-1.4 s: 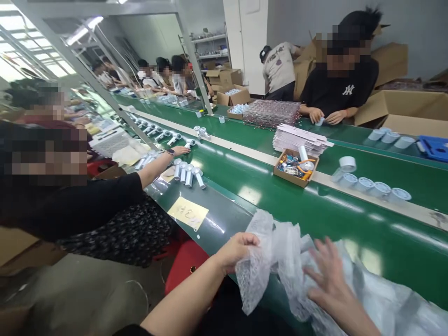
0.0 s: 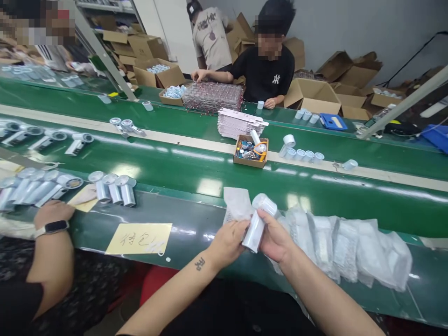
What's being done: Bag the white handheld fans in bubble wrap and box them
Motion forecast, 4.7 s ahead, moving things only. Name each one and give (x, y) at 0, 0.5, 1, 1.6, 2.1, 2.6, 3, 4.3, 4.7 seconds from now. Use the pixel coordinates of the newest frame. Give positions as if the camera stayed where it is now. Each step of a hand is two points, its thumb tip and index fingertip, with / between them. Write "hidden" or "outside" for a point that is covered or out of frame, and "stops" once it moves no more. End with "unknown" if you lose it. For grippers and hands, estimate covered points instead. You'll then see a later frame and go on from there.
white handheld fan: (257, 224) (317, 272) (312, 280) (314, 284) (317, 291) (346, 313) (380, 330) hidden hidden
bubble wrap bag: (238, 205) (291, 240) (304, 244) (295, 235) (331, 240) (359, 260) (394, 303) hidden hidden
white handheld fan: (127, 190) (127, 190) (127, 190) (127, 190) hidden hidden hidden (122, 189) (207, 199)
left hand: (251, 243)/(253, 230) (283, 238)/(277, 235) (303, 257)/(292, 259) (313, 260)/(319, 261) (315, 264)/(324, 267) (352, 296)/(354, 302) (404, 325)/(408, 332) (127, 196)/(123, 198) (196, 212)/(199, 216)
right hand: (258, 207)/(256, 214) (341, 265)/(320, 260) (346, 291)/(320, 268) (337, 277)/(318, 250) (359, 290)/(342, 279) (393, 310)/(377, 310) outside unknown

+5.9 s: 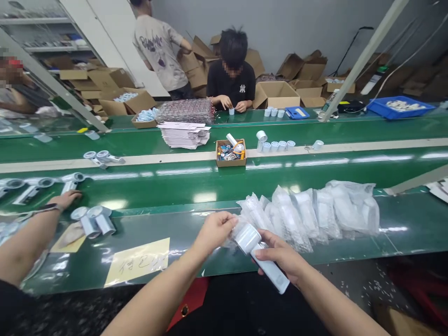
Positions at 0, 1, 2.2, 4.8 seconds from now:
white handheld fan: (261, 257) outside outside hidden
bubble wrap bag: (237, 229) outside outside hidden
left hand: (240, 222)/(240, 229) outside/(427, 266) outside unknown
right hand: (254, 254)/(249, 235) outside outside outside

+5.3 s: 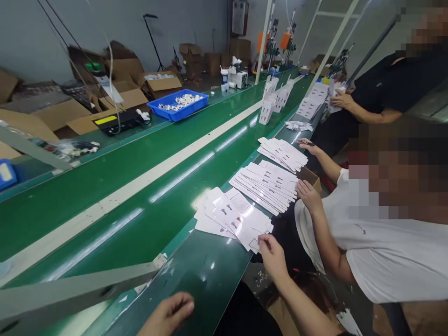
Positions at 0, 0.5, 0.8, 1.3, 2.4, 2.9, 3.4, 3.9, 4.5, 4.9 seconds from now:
stack of flat white cartons: (233, 217) (226, 224) (218, 271) (189, 325) (191, 318) (174, 334) outside hidden hidden hidden
white fan carton: hidden hidden hidden hidden (247, 293) (248, 325) outside hidden hidden hidden
right hand: (262, 238)/(258, 238) (240, 221)/(244, 213) (235, 269)/(237, 259) (209, 310)/(212, 293) outside outside outside/(227, 327) outside unknown

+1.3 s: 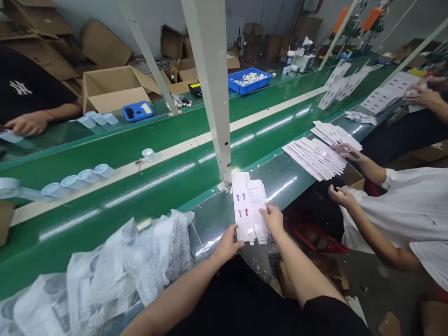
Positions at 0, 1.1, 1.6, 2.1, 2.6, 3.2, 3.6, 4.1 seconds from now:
stack of flat white cartons: (250, 209) (251, 206) (254, 196) (259, 198) (236, 242) stops
white fan carton: hidden (286, 211) (291, 217) (320, 224) (230, 260) outside hidden hidden
left hand: (243, 243)/(239, 225) (239, 226)/(235, 223) (247, 207)/(245, 209) (259, 219)/(259, 221) (202, 312)/(217, 297) outside outside unknown
right hand: (261, 209)/(262, 204) (320, 246)/(320, 259) (293, 226)/(283, 224) (281, 228)/(280, 210) (253, 242)/(245, 235) outside unknown

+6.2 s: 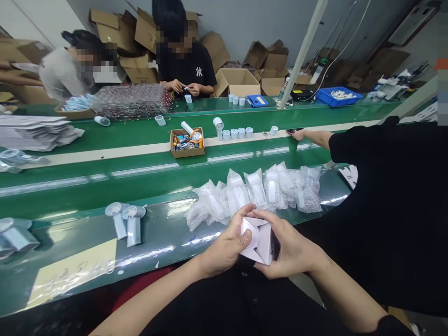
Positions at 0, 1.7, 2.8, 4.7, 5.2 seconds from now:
white handheld fan: hidden hidden (266, 123) (305, 119) hidden
bubble wrap bag: hidden hidden (266, 123) (305, 119) hidden
white fan carton: (257, 241) (269, 131) (266, 145) (282, 142) (282, 142)
white fan carton: hidden hidden hidden (348, 163) (280, 208)
left hand: (250, 233)/(252, 206) (262, 125)/(260, 130) (264, 121)/(258, 121) (334, 155)/(344, 133) (272, 181)/(267, 176)

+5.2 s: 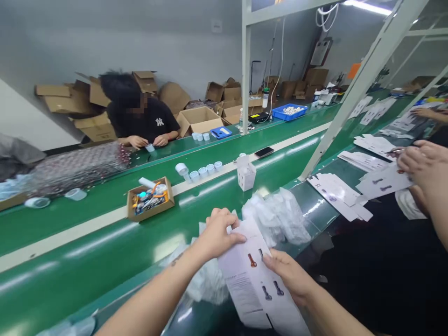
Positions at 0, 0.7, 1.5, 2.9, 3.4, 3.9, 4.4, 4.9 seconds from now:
white handheld fan: hidden hidden hidden hidden hidden hidden (291, 185) (221, 160)
bubble wrap bag: hidden hidden hidden hidden hidden hidden (291, 187) (221, 160)
white fan carton: (259, 278) outside (264, 321) outside outside (220, 170) (236, 166) (237, 175)
left hand: (244, 237)/(236, 233) outside/(193, 323) (234, 254)/(236, 242) outside/(261, 290) unknown
right hand: (269, 255)/(253, 258) outside/(226, 266) (253, 297)/(278, 234) outside/(272, 303) outside (291, 192)/(294, 186) (290, 180)/(296, 172) (241, 178)/(235, 166)

